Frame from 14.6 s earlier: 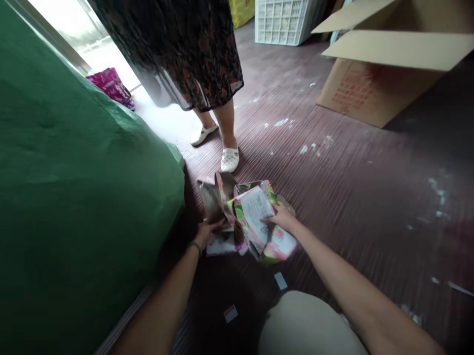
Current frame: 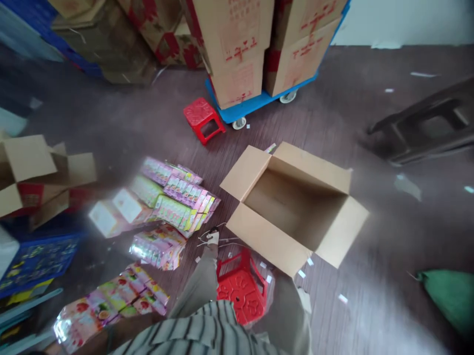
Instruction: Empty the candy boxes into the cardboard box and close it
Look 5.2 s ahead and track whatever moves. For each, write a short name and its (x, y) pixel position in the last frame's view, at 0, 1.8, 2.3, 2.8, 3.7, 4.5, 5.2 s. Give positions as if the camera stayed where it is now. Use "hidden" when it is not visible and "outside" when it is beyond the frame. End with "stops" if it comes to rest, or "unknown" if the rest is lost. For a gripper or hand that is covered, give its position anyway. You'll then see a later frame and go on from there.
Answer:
purple passion fruit candy box: (154, 247) (154, 247) (180, 242) (215, 237) (262, 206) (266, 198) (266, 200)
large open cardboard box: (290, 207) hidden (268, 216) (265, 223) stops

